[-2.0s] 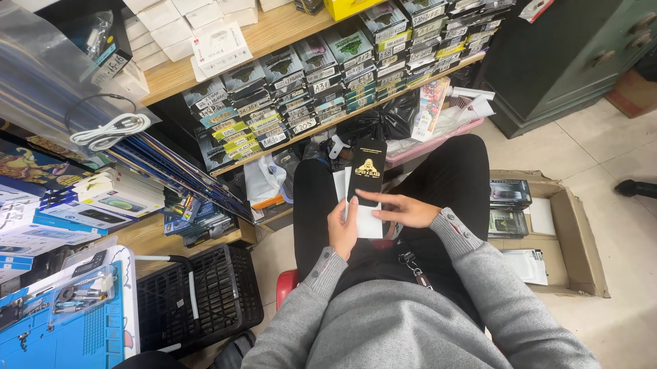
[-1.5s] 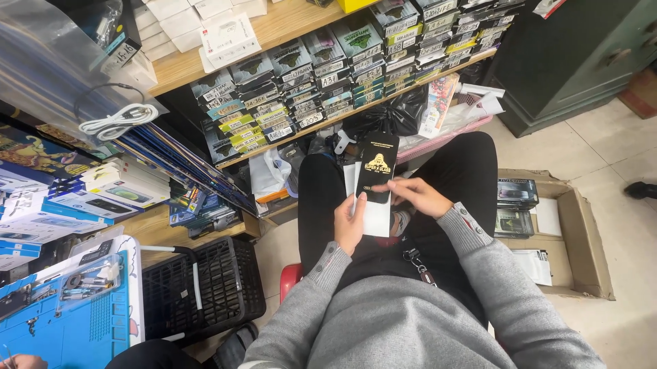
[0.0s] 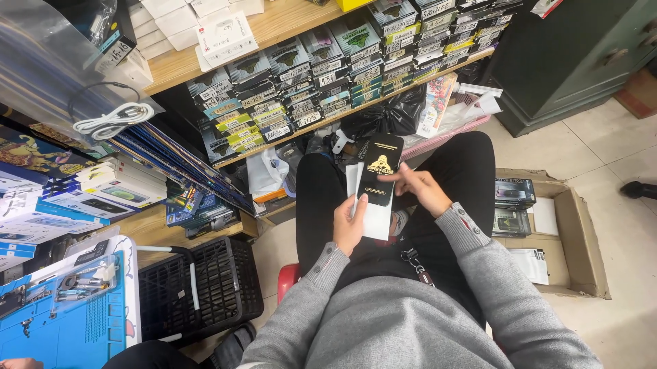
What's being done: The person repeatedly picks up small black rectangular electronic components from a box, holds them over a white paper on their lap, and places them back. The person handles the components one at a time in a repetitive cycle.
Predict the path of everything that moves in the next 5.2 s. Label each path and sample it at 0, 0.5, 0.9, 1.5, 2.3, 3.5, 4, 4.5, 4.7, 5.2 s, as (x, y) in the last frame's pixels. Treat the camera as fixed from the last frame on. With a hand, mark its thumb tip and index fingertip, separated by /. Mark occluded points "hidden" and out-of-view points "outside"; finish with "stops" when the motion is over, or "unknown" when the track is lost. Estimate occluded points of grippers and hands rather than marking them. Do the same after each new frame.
black screen protector with gold logo: (380, 170) (387, 175) (373, 168) (390, 172) (398, 172) (407, 155) (416, 164) (404, 156) (409, 159) (417, 165)
white paper sleeves: (373, 213) (377, 216) (368, 211) (376, 215) (383, 215) (389, 198) (397, 205) (390, 200) (392, 202) (397, 206)
left hand: (371, 195)/(375, 197) (375, 198)/(380, 200) (363, 195)/(368, 194) (374, 196)/(380, 200) (380, 195)/(385, 209) (389, 178)/(395, 186) (394, 186)/(396, 198) (385, 183)/(391, 185) (391, 181)/(396, 183) (398, 185)/(399, 199)
right hand: (402, 162)/(381, 176) (411, 157)/(405, 138) (373, 200)/(357, 186) (394, 165)/(382, 148) (401, 161)/(400, 133) (408, 157)/(391, 154) (425, 150)/(422, 127) (391, 190)/(379, 176) (403, 169)/(388, 165) (427, 154)/(428, 128)

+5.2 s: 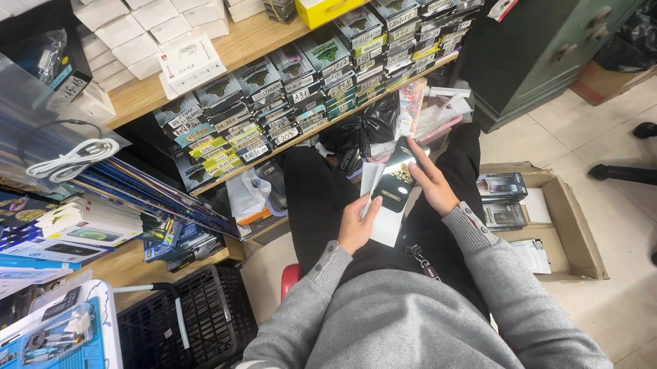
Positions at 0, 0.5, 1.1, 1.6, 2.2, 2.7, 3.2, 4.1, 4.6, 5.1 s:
black screen protector with gold logo: (400, 174) (379, 165) (398, 173) (380, 165) (383, 165) (391, 176) (373, 161) (396, 172) (392, 168) (405, 179)
white paper sleeves: (385, 217) (374, 210) (385, 217) (374, 209) (376, 210) (381, 214) (371, 206) (385, 216) (381, 214) (388, 220)
left hand: (384, 196)/(387, 210) (367, 193)/(372, 193) (379, 198)/(382, 210) (368, 189)/(375, 195) (373, 188)/(377, 194) (380, 194)/(381, 192) (365, 191)/(368, 188) (381, 196)/(386, 202) (376, 192)/(382, 197) (384, 202)/(386, 206)
right hand: (409, 163)/(407, 137) (379, 201)/(366, 189) (416, 154)/(415, 129) (382, 194)/(369, 176) (403, 169)/(382, 173) (414, 159)/(407, 137) (381, 196)/(367, 189) (396, 176)/(389, 150) (384, 190)/(368, 186) (422, 154)/(413, 136)

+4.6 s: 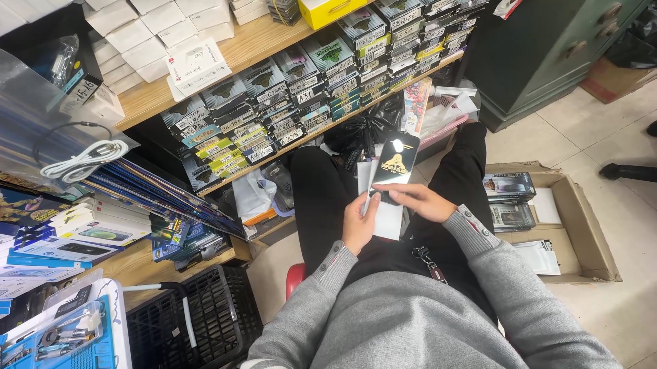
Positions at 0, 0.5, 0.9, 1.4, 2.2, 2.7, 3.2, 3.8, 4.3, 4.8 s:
black screen protector with gold logo: (395, 168) (409, 179) (398, 173) (388, 167) (399, 171) (379, 162) (376, 161) (393, 169) (394, 170) (386, 165)
white paper sleeves: (385, 213) (392, 220) (388, 216) (380, 211) (387, 214) (374, 205) (372, 204) (384, 213) (385, 213) (379, 209)
left hand: (380, 192)/(386, 196) (388, 202)/(390, 206) (385, 193)/(389, 198) (374, 193)/(377, 198) (384, 193)/(386, 196) (370, 188)/(375, 190) (367, 189)/(371, 190) (381, 192)/(387, 196) (381, 192)/(385, 196) (373, 193)/(377, 193)
right hand: (387, 190)/(372, 185) (426, 153)/(417, 136) (398, 179)/(392, 154) (389, 205)/(374, 188) (412, 164)/(414, 138) (389, 195)/(377, 175) (390, 203)/(376, 191) (419, 161)/(406, 152) (405, 171)/(399, 150) (386, 203)/(372, 187)

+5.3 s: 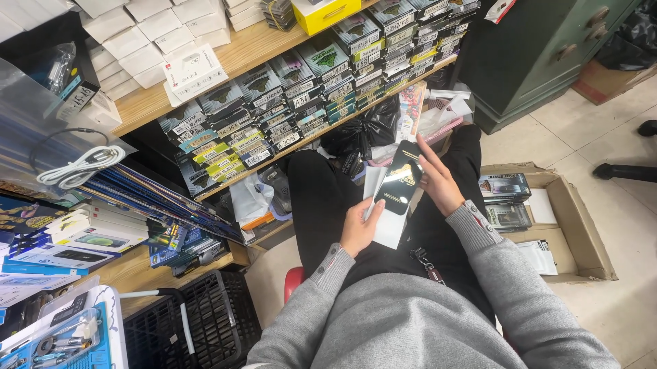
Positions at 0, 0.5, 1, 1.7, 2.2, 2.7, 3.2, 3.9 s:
black screen protector with gold logo: (401, 177) (392, 173) (392, 171) (397, 172) (394, 181) (423, 150) (409, 157) (401, 168)
left hand: (382, 204)/(383, 205) (379, 196)/(383, 198) (377, 197)/(382, 198) (382, 195)/(386, 209) (372, 191)/(374, 189) (377, 195)/(374, 192) (377, 197)/(376, 195) (382, 198)/(381, 196)
right hand: (420, 156)/(418, 134) (387, 193)/(376, 170) (391, 190)/(378, 185) (404, 172)/(399, 163) (399, 182)/(393, 175) (424, 153)/(425, 151) (414, 166)/(414, 156) (407, 173)/(401, 172)

